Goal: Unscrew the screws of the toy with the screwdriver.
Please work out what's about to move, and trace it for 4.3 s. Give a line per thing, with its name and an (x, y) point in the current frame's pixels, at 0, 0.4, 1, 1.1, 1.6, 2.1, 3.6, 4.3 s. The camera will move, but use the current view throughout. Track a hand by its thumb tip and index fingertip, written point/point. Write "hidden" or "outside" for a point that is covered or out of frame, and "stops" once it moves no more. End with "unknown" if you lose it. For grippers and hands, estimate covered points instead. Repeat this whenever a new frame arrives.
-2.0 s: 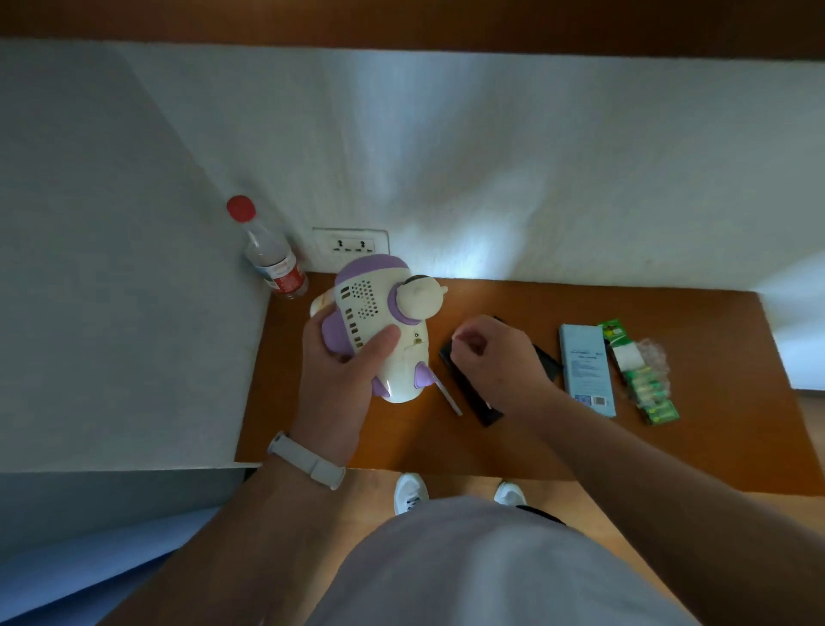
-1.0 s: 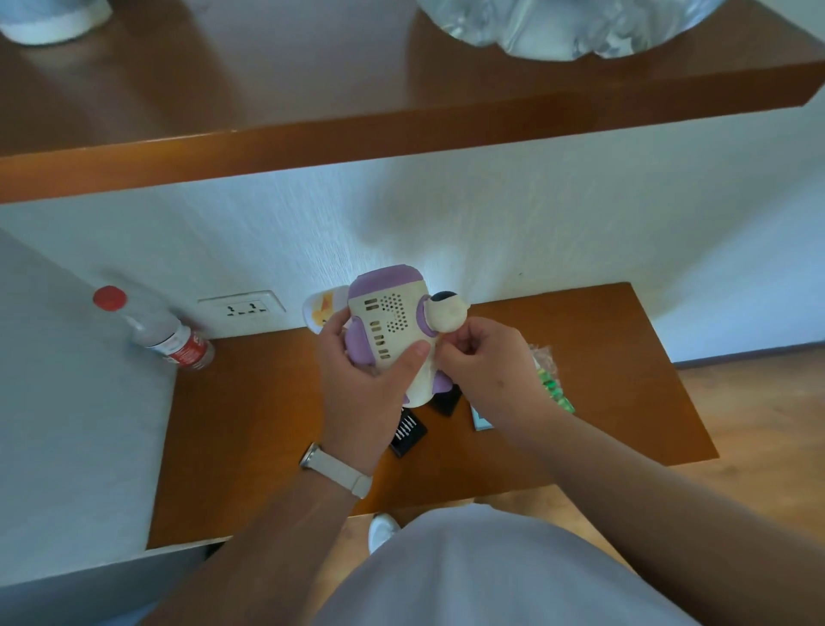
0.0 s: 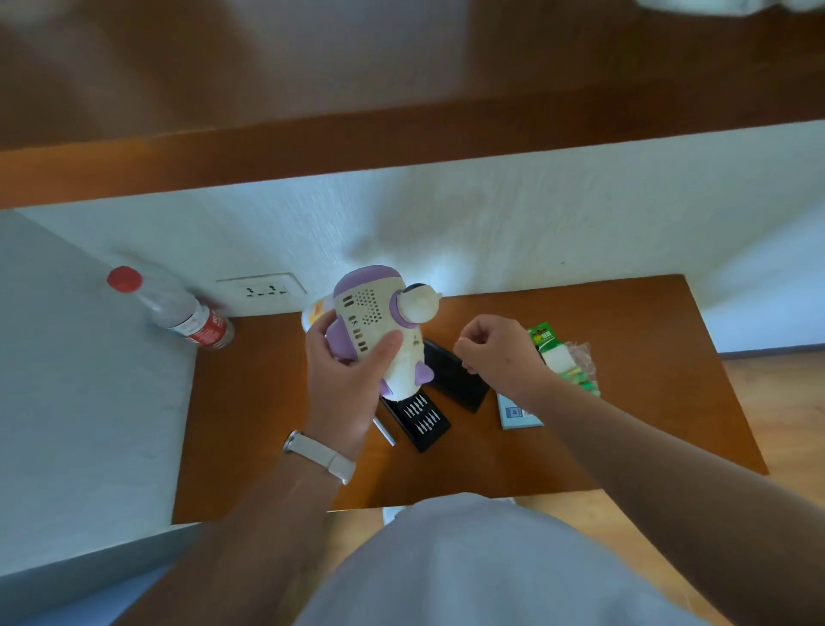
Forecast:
white and purple toy: (380, 329) (342, 345) (378, 328) (394, 322) (472, 326) (491, 316) (463, 322) (464, 325)
white and purple battery cover: (416, 370) (379, 387) (412, 372) (428, 368) (501, 391) (526, 393) (499, 390) (500, 401)
left hand: (395, 331)/(345, 305) (356, 352)/(311, 330) (389, 337)/(349, 308) (406, 331)/(365, 302) (493, 349)/(442, 290) (509, 354)/(459, 281) (486, 367)/(435, 289) (497, 378)/(434, 292)
right hand: (458, 342)/(460, 347) (445, 367)/(452, 371) (472, 338)/(466, 344) (472, 344)/(467, 348) (494, 351)/(482, 311) (517, 359)/(519, 282) (489, 357)/(482, 291) (484, 354)/(478, 291)

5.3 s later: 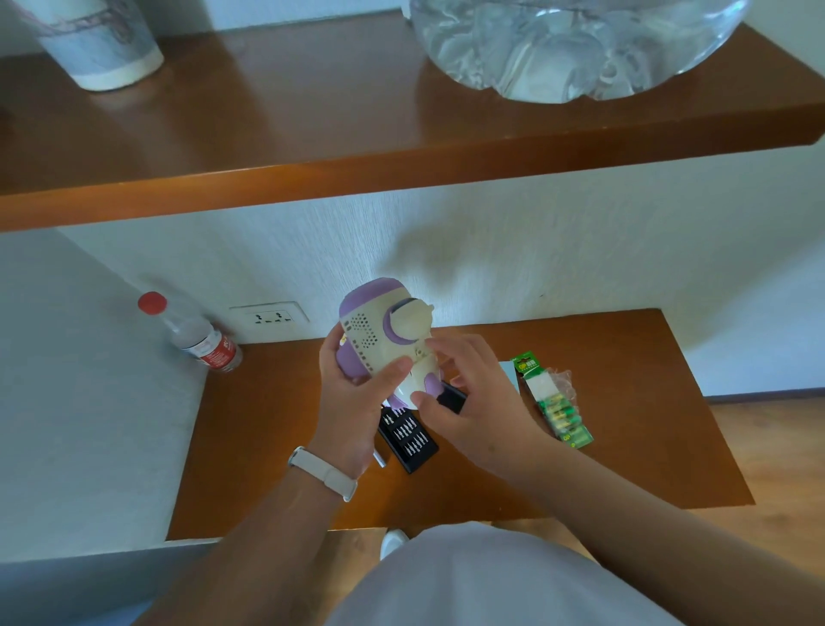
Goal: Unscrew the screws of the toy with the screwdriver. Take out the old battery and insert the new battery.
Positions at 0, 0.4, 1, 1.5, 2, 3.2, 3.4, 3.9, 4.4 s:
white and purple toy: (387, 338) (373, 339) (337, 363) (271, 386) (222, 434) (305, 381) (362, 360) (474, 337) (488, 320)
white and purple battery cover: (427, 379) (417, 370) (393, 389) (334, 412) (345, 392) hidden hidden (335, 398) (335, 398)
bunch of old green and gold batteries: hidden hidden (374, 394) (304, 413) (253, 452) (319, 418) (375, 408) (435, 405) (491, 402)
left hand: (409, 362)/(358, 320) (399, 355)/(342, 319) (361, 382)/(315, 347) (284, 406)/(261, 373) (225, 438)/(211, 419) (307, 396)/(300, 360) (375, 382)/(354, 334) (508, 366)/(450, 285) (514, 351)/(462, 277)
right hand: (411, 392)/(422, 342) (401, 377)/(405, 345) (370, 398)/(388, 373) (337, 395)/(329, 394) (338, 378)/(342, 388) (372, 384)/(350, 405) (406, 373)/(371, 396) (498, 346)/(449, 363) (489, 362)/(466, 352)

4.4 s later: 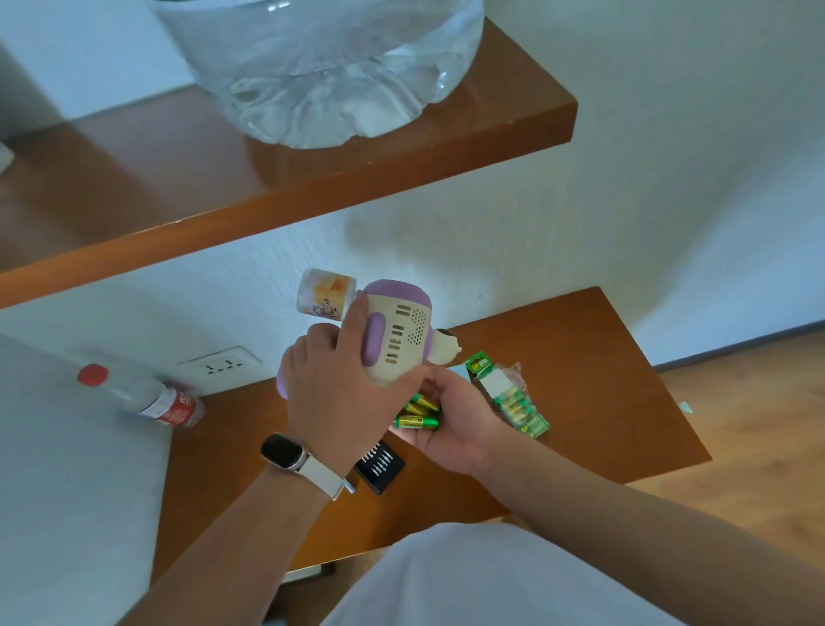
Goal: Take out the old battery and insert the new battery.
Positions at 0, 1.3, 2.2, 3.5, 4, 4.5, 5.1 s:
white and purple toy: (391, 336) (359, 332) (329, 348) (234, 456) (231, 462) stops
bunch of old green and gold batteries: (418, 412) (396, 409) (388, 410) (324, 467) (318, 474) (324, 490) (417, 467)
left hand: (420, 360)/(358, 301) (389, 359)/(316, 297) (356, 364)/(298, 317) (217, 461)/(228, 445) (214, 472)/(220, 458) (203, 484)/(207, 471) (320, 528)/(309, 509)
right hand: (409, 374)/(388, 368) (381, 377)/(369, 377) (370, 387)/(359, 390) (304, 451)/(305, 460) (294, 459)/(308, 459) (301, 475)/(309, 477) (397, 457)/(396, 452)

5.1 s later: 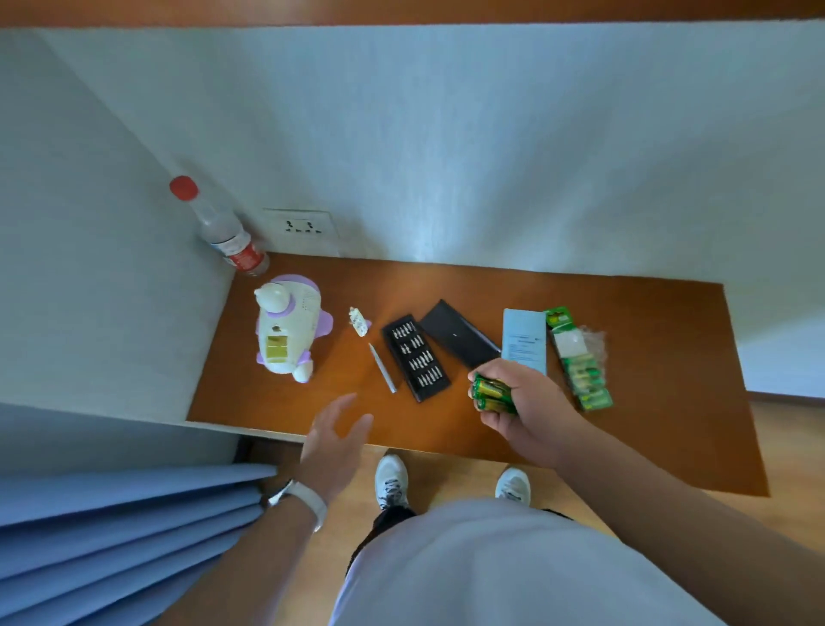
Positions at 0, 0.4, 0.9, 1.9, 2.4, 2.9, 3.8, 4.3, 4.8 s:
bunch of old green and gold batteries: (492, 395) (620, 405) (720, 390) (709, 362) (743, 353) (733, 355) (726, 374) (744, 379) (714, 351)
light blue cardboard box: (523, 343) (523, 343) (529, 344) (643, 357) (672, 333) (662, 328) (665, 337) (663, 354) (625, 363)
left hand: (366, 413)/(358, 393) (524, 377)/(503, 356) (561, 346)/(523, 320) (664, 386)/(668, 275) (743, 367)/(733, 301) (754, 369)/(672, 304) (752, 385)/(696, 295) (732, 386)/(688, 317) (699, 394)/(658, 319)
right hand: (475, 379)/(474, 373) (603, 384)/(591, 389) (701, 372)/(706, 377) (683, 341)/(679, 330) (707, 322)/(698, 315) (705, 312)/(688, 335) (709, 330)/(689, 348) (711, 338)/(709, 350) (685, 325)/(681, 331)

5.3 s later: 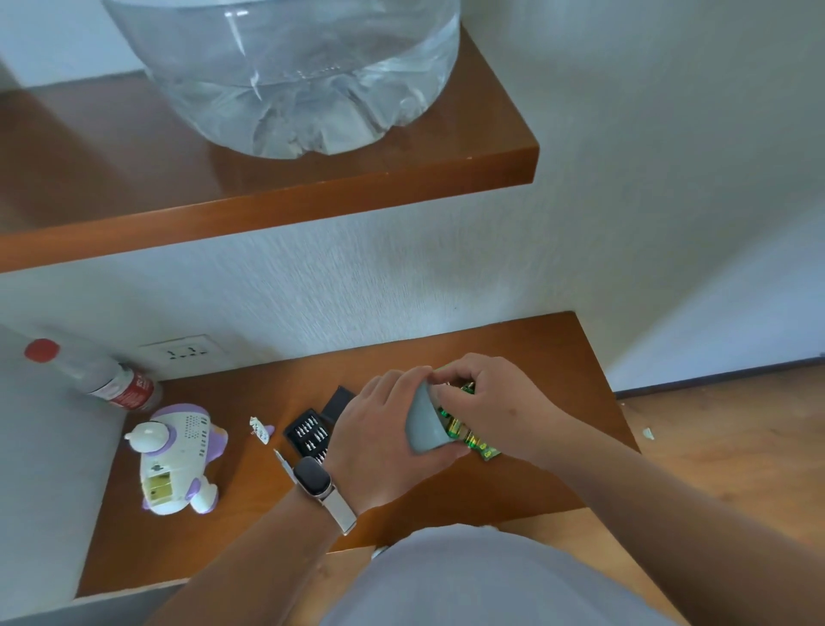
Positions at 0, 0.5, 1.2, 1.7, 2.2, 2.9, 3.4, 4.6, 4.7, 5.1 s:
bunch of old green and gold batteries: (456, 407) (442, 389) hidden hidden hidden hidden hidden hidden hidden hidden
light blue cardboard box: (427, 419) (418, 421) (420, 409) (429, 415) (427, 394) (426, 401) (416, 398) (424, 429) (416, 424) (414, 430)
left hand: (470, 443)/(433, 372) (459, 443)/(423, 372) (460, 433)/(423, 365) (468, 427)/(437, 372) (464, 420)/(417, 342) (463, 423)/(422, 369) (440, 410)/(411, 364) (406, 431)/(413, 424) (399, 429)/(406, 421) (399, 438)/(400, 430)
right hand: (434, 380)/(419, 388) (420, 381)/(436, 372) (424, 367)/(426, 367) (430, 369)/(424, 368) (458, 363)/(451, 365) (429, 395)/(433, 383) (419, 413)/(412, 378) (447, 389)/(449, 384) (438, 408)/(438, 403) (438, 438)/(433, 431)

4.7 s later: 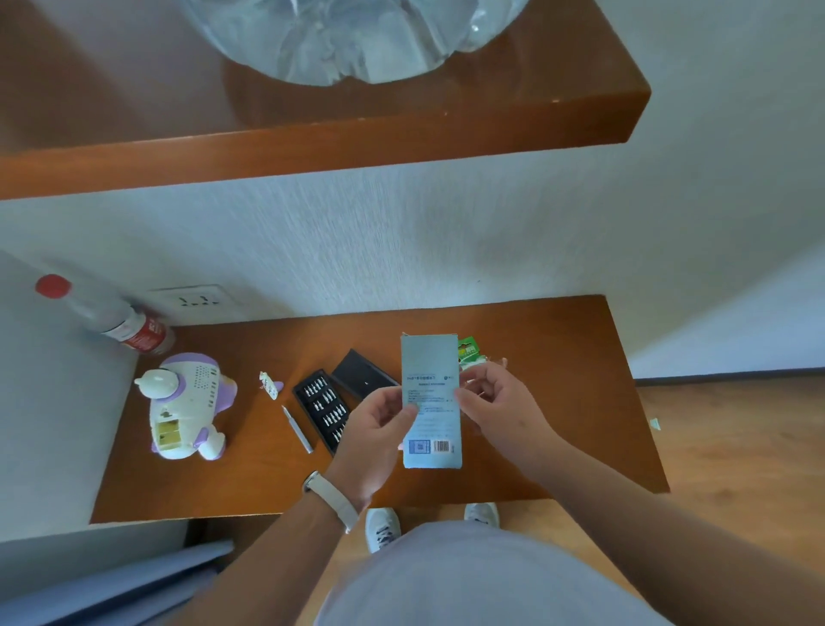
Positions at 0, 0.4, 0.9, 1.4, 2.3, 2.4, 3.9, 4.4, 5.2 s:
green battery blister pack: (474, 361) (474, 361) (474, 361) (474, 361) (474, 361) (495, 382) stops
left hand: (413, 404)/(420, 396) (411, 411)/(412, 403) (426, 413)/(422, 406) (433, 419)/(424, 405) (519, 431)/(490, 390) (516, 433)/(489, 389) (506, 434)/(494, 393) (506, 434)/(494, 394) (510, 387)/(514, 369)
right hand: (455, 387)/(456, 381) (451, 416)/(446, 408) (456, 419)/(461, 408) (452, 418)/(456, 414) (520, 391)/(510, 381) (516, 390)/(504, 381) (519, 397)/(523, 398) (532, 395)/(537, 404) (521, 385)/(525, 396)

